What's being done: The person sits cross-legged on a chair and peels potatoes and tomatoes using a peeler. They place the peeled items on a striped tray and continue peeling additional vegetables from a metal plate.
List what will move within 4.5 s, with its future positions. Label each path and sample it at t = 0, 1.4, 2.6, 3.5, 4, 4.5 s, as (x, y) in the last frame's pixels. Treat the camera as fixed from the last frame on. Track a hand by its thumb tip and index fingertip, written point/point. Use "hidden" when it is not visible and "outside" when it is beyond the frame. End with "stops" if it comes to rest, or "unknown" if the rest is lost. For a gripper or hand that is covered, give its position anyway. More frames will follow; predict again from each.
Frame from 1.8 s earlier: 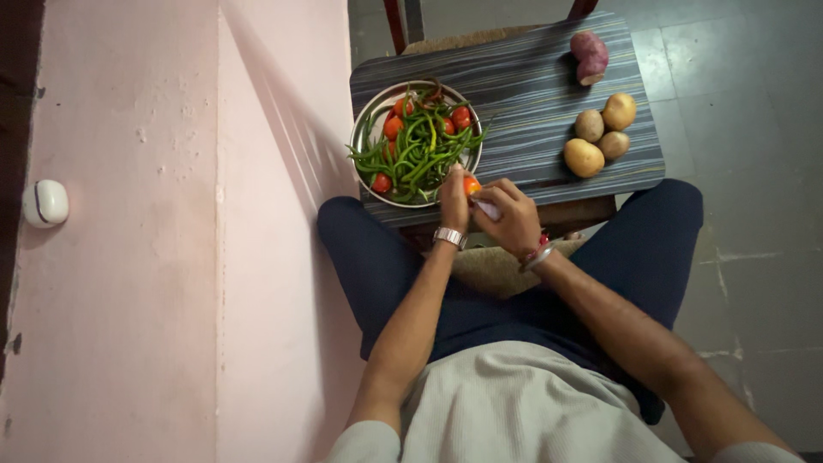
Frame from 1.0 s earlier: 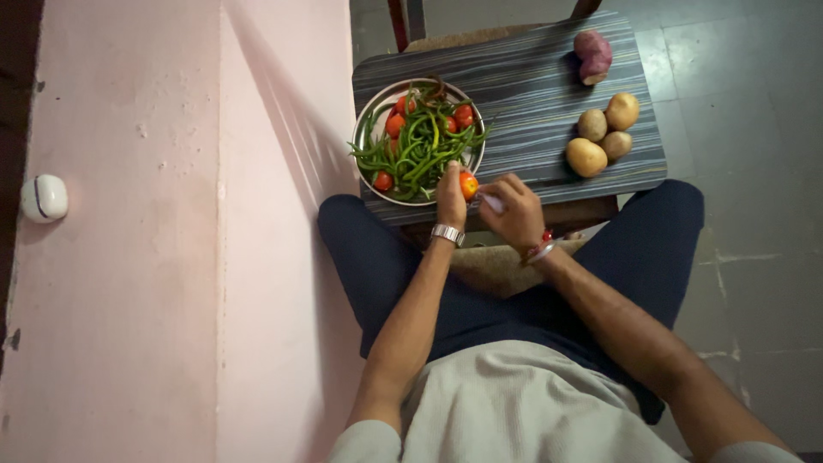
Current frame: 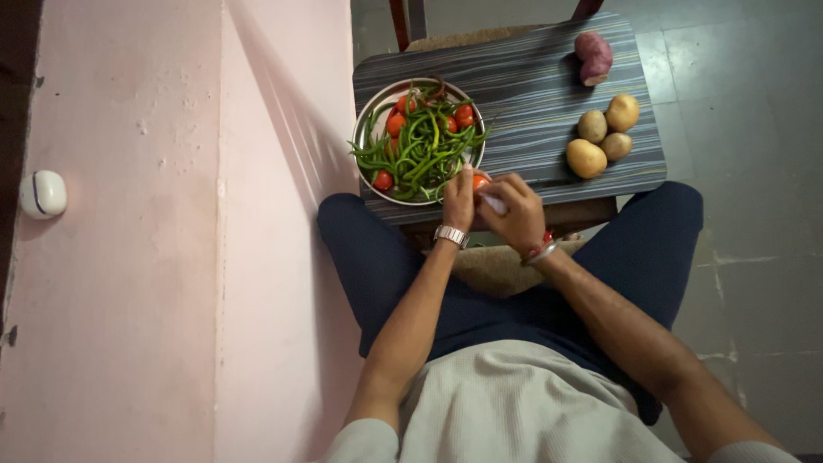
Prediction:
purple and white cloth: (494, 203) (502, 194) (512, 190) (505, 197) (511, 191) (498, 200)
right hand: (477, 199)/(481, 187) (491, 190)/(492, 178) (502, 184)/(502, 172) (493, 191)/(493, 179) (500, 185)/(501, 174) (484, 195)/(487, 182)

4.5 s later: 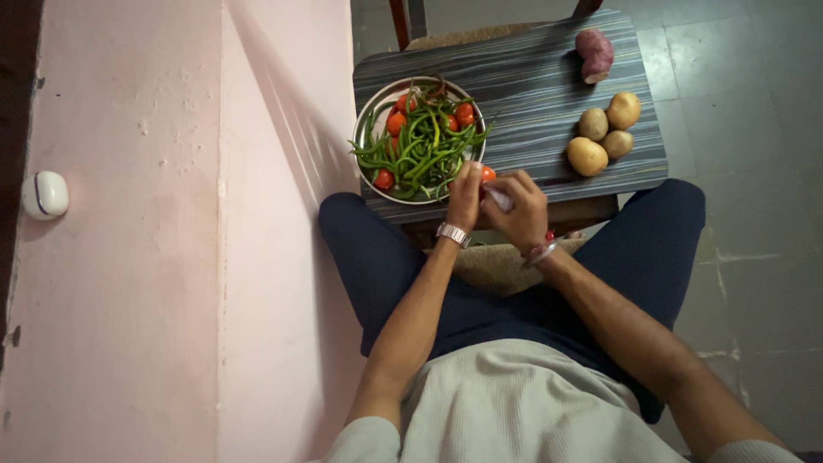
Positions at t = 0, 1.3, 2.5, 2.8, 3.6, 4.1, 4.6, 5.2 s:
purple and white cloth: (500, 199) (503, 198) (513, 195) (503, 202) (508, 197) (514, 191) stops
right hand: (487, 195)/(489, 181) (490, 193)/(492, 180) (503, 185)/(503, 175) (491, 197)/(493, 183) (496, 191)/(497, 177) (503, 184)/(504, 172) stops

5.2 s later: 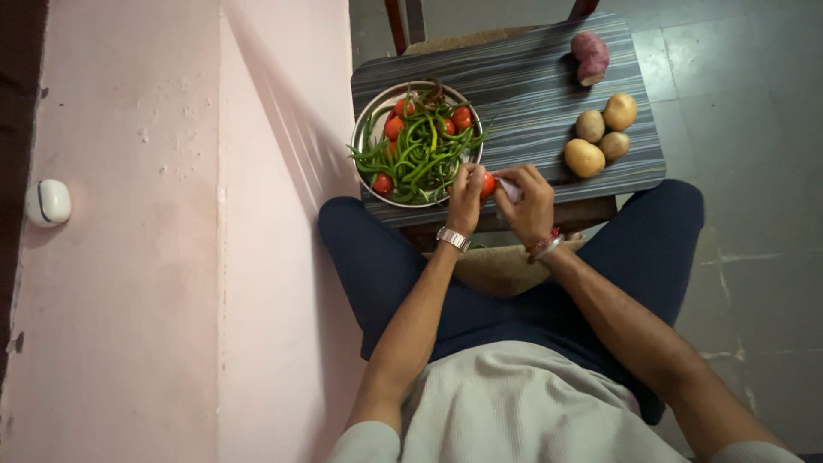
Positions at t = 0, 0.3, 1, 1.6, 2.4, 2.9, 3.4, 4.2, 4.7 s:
purple and white cloth: (509, 190) (504, 197) (499, 201) (507, 193) (510, 191) (510, 190) (503, 196) (509, 188) (495, 201)
right hand: (498, 186)/(498, 173) (493, 192)/(493, 179) (490, 196)/(489, 182) (492, 187)/(494, 177) (499, 184)/(500, 172) (499, 184)/(499, 173) (492, 191)/(490, 180) (498, 182)/(498, 170) (483, 198)/(484, 183)

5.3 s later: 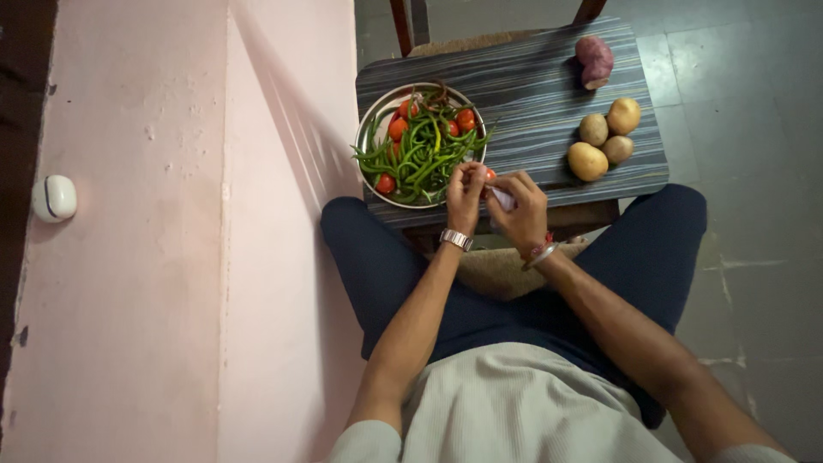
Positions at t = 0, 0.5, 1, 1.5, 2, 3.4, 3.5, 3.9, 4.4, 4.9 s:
purple and white cloth: (503, 198) (502, 200) (508, 194) (514, 190) (508, 193) (495, 202) (500, 196) (497, 201) (508, 194) (526, 190)
left hand: (481, 169)/(482, 167) (479, 169)/(490, 171) (483, 172)/(484, 165) (495, 173)/(487, 164) (477, 174)/(485, 165) (458, 166)/(482, 172) (457, 164)/(482, 170) (463, 166)/(487, 180) (487, 174)/(480, 170) (506, 163)/(488, 154)
right hand: (491, 193)/(492, 181) (491, 194)/(491, 181) (496, 188)/(496, 177) (503, 183)/(504, 174) (496, 185)/(496, 177) (482, 196)/(483, 183) (489, 192)/(490, 179) (485, 197)/(485, 184) (495, 190)/(496, 176) (516, 185)/(517, 174)

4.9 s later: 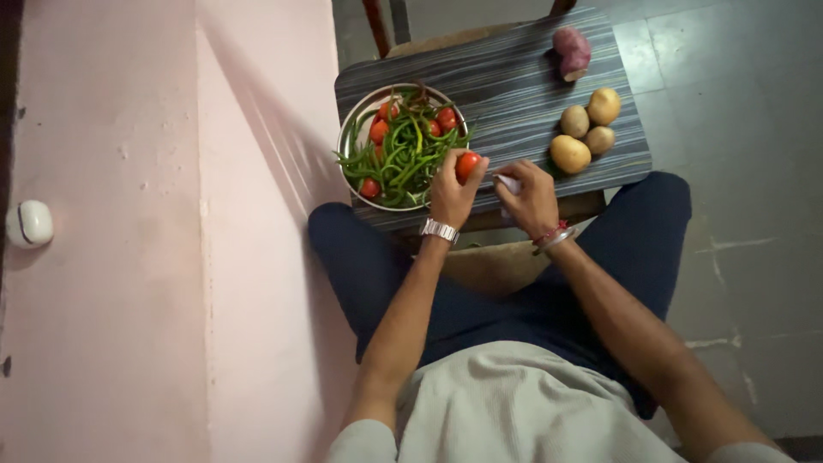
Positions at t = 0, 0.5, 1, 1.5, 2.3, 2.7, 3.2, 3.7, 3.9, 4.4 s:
red tomato: (468, 166) (521, 133) (543, 138) (537, 144) (523, 149) (528, 130) (535, 138) stops
purple and white cloth: (508, 186) (492, 213) (492, 216) (491, 214) (490, 210) (491, 210) (604, 172) (631, 117) (633, 114) (646, 119)
oval yellow potato: (604, 105) (604, 105) (604, 105) (604, 105) (604, 105) (604, 105) (604, 105) (607, 99) (607, 97) (617, 93)
small brown potato: (575, 121) (575, 121) (575, 121) (575, 121) (575, 121) (575, 121) (575, 121) (580, 115) (579, 111) (593, 109)
large yellow potato: (570, 154) (570, 154) (570, 154) (570, 154) (570, 154) (570, 154) (570, 154) (584, 151) (586, 147) (596, 146)
left hand: (486, 161)/(469, 153) (537, 146)/(517, 126) (548, 157)/(542, 127) (536, 162)/(542, 127) (529, 169)/(531, 133) (536, 150)/(531, 118) (550, 172)/(556, 107) (601, 160)/(587, 107) (603, 155)/(590, 105) (618, 155)/(601, 105)
right hand: (498, 182)/(498, 171) (484, 219)/(480, 210) (478, 221)/(478, 200) (477, 218)/(482, 208) (477, 217)/(474, 206) (480, 215)/(478, 202) (593, 156)/(586, 145) (642, 94)/(636, 75) (642, 92)/(638, 75) (661, 96)/(660, 79)

